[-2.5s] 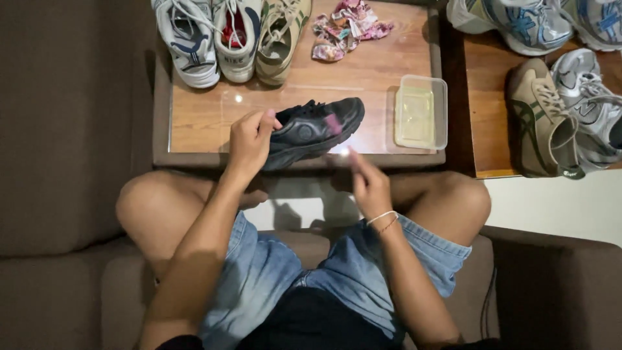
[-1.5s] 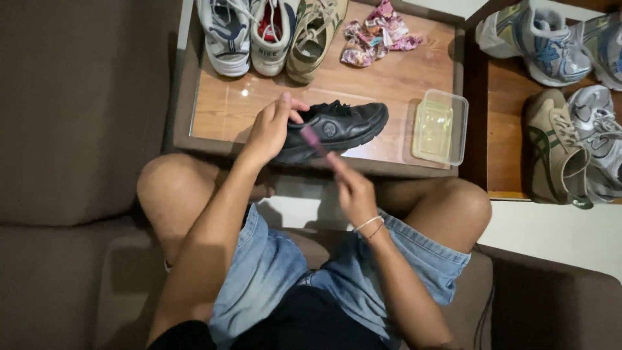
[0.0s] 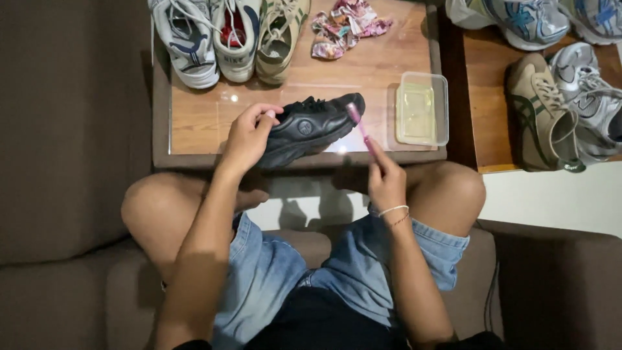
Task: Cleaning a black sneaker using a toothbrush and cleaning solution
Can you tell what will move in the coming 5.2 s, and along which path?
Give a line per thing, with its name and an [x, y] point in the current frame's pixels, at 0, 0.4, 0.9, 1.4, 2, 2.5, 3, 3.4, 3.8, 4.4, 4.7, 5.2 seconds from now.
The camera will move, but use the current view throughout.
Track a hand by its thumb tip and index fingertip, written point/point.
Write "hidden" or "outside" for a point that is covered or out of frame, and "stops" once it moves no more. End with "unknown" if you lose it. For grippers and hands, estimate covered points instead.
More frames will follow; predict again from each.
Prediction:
pink toothbrush: [365, 136] [347, 150] [371, 131] [370, 130] [319, 152] [324, 139] [302, 160] [302, 155] [294, 169] [338, 155] [359, 142] [352, 150]
left hand: [271, 114]/[282, 110] [273, 115]/[283, 111] [272, 115]/[283, 111] [272, 117]/[283, 113] [273, 116]/[283, 113] [264, 106]/[280, 110] [247, 98]/[276, 104] [244, 97]/[273, 103] [250, 98]/[276, 103] [285, 120]/[287, 113] [289, 127]/[288, 115] [290, 129]/[288, 118]
right hand: [374, 163]/[367, 140] [362, 172]/[353, 156] [380, 158]/[371, 134] [379, 159]/[374, 135] [334, 176]/[322, 154] [340, 167]/[329, 143] [319, 180]/[300, 161] [320, 176]/[304, 156] [319, 182]/[302, 162] [351, 175]/[342, 159] [370, 168]/[360, 143] [365, 170]/[355, 150]

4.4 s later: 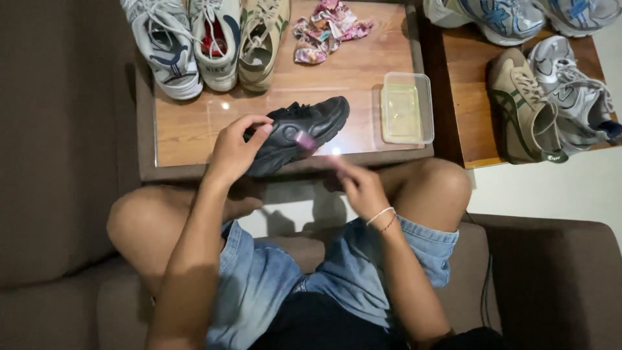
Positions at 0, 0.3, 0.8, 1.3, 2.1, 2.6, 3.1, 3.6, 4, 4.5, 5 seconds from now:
pink toothbrush: [326, 157] [345, 144] [339, 152] [338, 153] [334, 153] [342, 148] [345, 138] [348, 136] [333, 153] [336, 151] [342, 147]
right hand: [340, 177]/[329, 162] [358, 169]/[347, 145] [353, 171]/[342, 152] [354, 170]/[344, 153] [348, 170]/[339, 154] [351, 165]/[343, 150] [356, 161]/[349, 143] [358, 160]/[352, 138] [348, 170]/[338, 154] [350, 168]/[341, 154] [352, 164]/[344, 149]

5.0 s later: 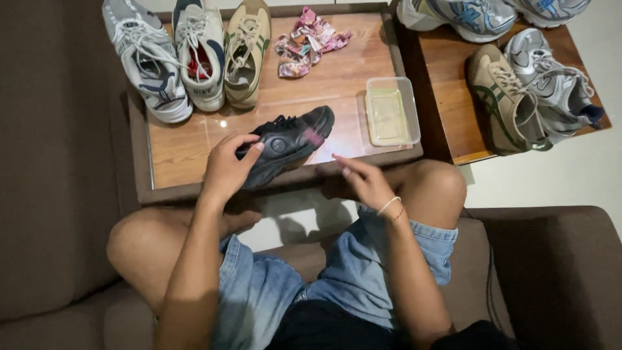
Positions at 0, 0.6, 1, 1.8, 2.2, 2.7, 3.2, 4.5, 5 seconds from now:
black sneaker: [283, 147] [283, 147] [282, 146] [282, 148] [287, 160] [298, 133] [295, 141] [291, 145] [293, 147]
pink toothbrush: [332, 155] [326, 159] [337, 147] [351, 144] [397, 137] [361, 136] [336, 137] [318, 151] [313, 161]
left hand: [261, 144]/[259, 137] [262, 145]/[259, 138] [260, 143]/[258, 136] [255, 139]/[259, 136] [257, 159]/[248, 141] [250, 153]/[262, 129] [255, 156]/[265, 138] [257, 170]/[236, 160] [260, 171]/[238, 160]
right hand: [343, 170]/[334, 157] [338, 174]/[330, 159] [345, 166]/[338, 149] [355, 163]/[352, 149] [397, 158]/[400, 138] [366, 162]/[364, 138] [351, 169]/[342, 142] [338, 180]/[324, 160] [330, 187]/[318, 170]

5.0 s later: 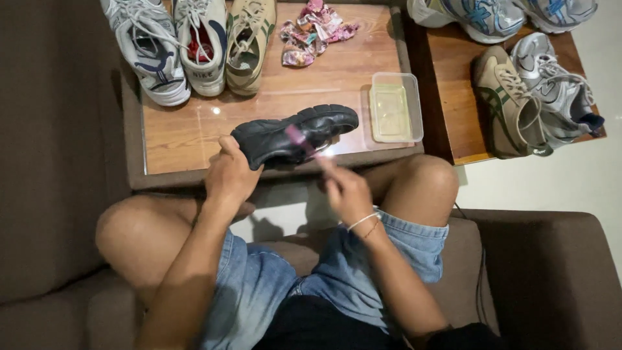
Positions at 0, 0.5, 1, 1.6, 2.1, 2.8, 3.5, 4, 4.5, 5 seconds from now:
black sneaker: [293, 137] [295, 141] [294, 138] [293, 139] [293, 138] [299, 130] [289, 124] [289, 123] [300, 127] [300, 135]
pink toothbrush: [313, 153] [310, 160] [343, 137] [322, 143] [332, 139] [409, 133] [396, 127] [360, 136] [314, 157] [341, 139]
left hand: [258, 161]/[235, 148] [261, 168]/[234, 153] [257, 164]/[234, 150] [259, 163]/[234, 150] [260, 164]/[235, 149] [261, 150]/[269, 129] [278, 143]/[257, 146] [265, 121]/[251, 143] [276, 127]/[264, 138] [269, 123]/[256, 148]
right hand: [329, 180]/[318, 162] [324, 188]/[308, 165] [354, 171]/[347, 145] [333, 180]/[320, 157] [344, 171]/[336, 149] [407, 163]/[412, 137] [396, 156]/[401, 132] [366, 164]/[362, 139] [333, 178]/[321, 162] [353, 169]/[345, 148]

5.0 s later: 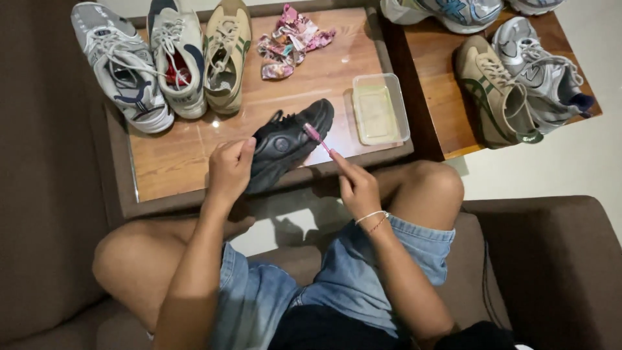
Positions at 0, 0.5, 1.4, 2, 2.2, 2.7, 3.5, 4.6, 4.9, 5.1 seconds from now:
pink toothbrush: [327, 147] [296, 177] [288, 179] [318, 157] [322, 147] [303, 170] [298, 174] [328, 140] [325, 140] [301, 166]
left hand: [252, 139]/[243, 164] [242, 142]/[254, 144] [220, 137]/[242, 149] [220, 137]/[244, 149] [221, 136]/[243, 147] stops
right hand: [342, 175]/[332, 155] [319, 193]/[303, 182] [312, 196]/[294, 184] [330, 177]/[320, 165] [335, 171]/[322, 152] [317, 187]/[303, 176] [320, 192]/[302, 177] [342, 168]/[332, 146] [338, 167]/[329, 148] [317, 185]/[303, 175]

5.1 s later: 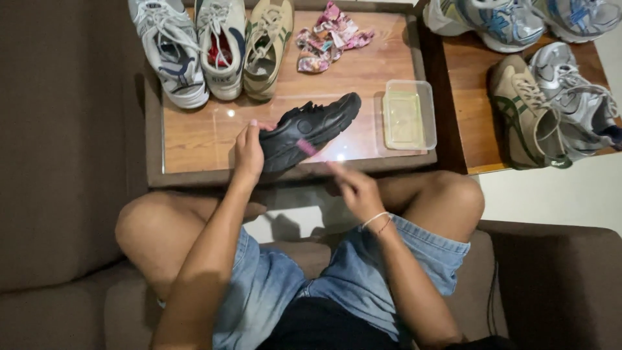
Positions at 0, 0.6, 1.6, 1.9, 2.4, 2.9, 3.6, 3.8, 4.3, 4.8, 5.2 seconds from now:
pink toothbrush: [326, 160] [321, 164] [348, 141] [343, 143] [337, 152] [355, 144] [330, 153] [309, 171] [314, 168] [343, 141] [311, 168]
right hand: [338, 181]/[327, 168] [336, 182]/[324, 169] [357, 168]/[351, 147] [352, 169]/[345, 150] [347, 174]/[340, 161] [368, 170]/[359, 149] [343, 178]/[333, 162] [331, 190]/[315, 175] [331, 189]/[314, 175] [354, 170]/[346, 149] [329, 189]/[316, 174]

